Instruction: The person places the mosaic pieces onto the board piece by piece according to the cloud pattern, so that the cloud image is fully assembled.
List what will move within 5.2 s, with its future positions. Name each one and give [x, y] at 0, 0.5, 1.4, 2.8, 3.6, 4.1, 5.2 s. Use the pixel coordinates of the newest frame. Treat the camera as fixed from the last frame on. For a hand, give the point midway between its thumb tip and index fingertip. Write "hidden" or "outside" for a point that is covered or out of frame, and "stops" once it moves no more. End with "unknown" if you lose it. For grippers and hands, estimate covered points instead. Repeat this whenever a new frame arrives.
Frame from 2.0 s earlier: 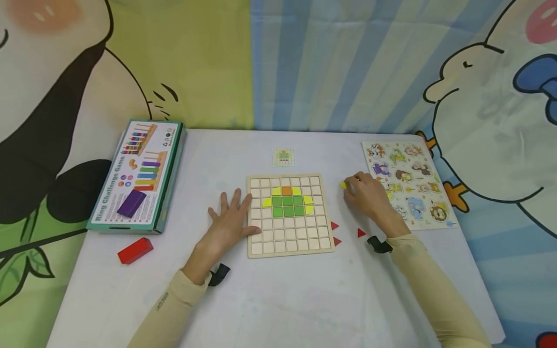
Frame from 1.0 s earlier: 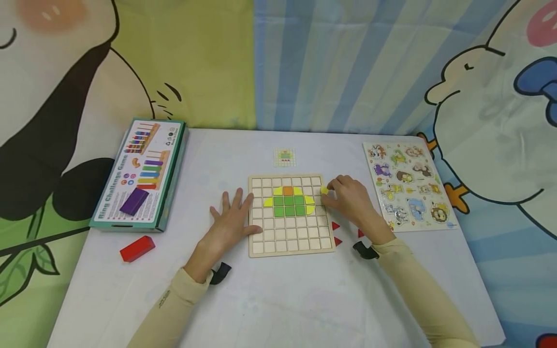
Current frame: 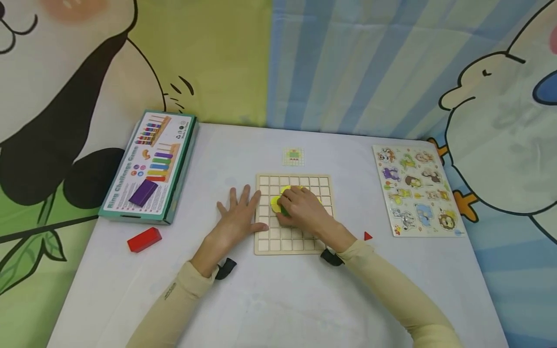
red triangle mosaic piece: [342, 227] [342, 227] [342, 227] hidden [345, 224] [307, 220] [286, 221]
right hand: [276, 209] [276, 210] [275, 210] [339, 223] [341, 227] [306, 221] [284, 224]

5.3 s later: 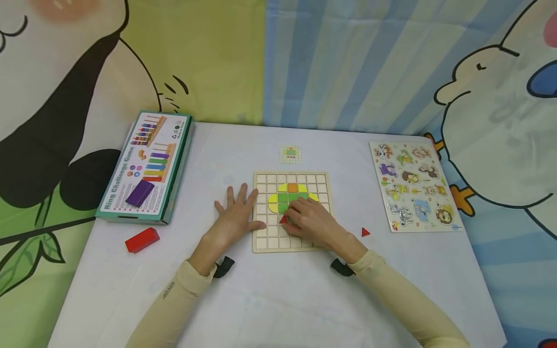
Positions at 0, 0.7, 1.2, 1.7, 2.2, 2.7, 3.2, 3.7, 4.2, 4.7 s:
red triangle mosaic piece: [341, 239] [341, 239] [341, 239] [342, 239] [345, 232] [320, 220] [297, 217] stops
right hand: [282, 222] [303, 220] [337, 233] [339, 242] [342, 236] [319, 223] [295, 218] [293, 221] [297, 223] [332, 224]

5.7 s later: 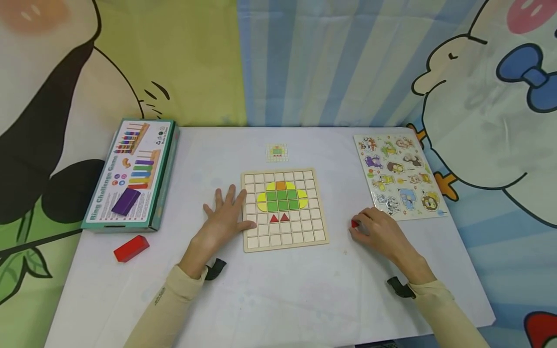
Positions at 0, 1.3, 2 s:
red triangle mosaic piece: [354, 223] [350, 224] [307, 212]
right hand: [352, 228] [350, 228] [309, 215]

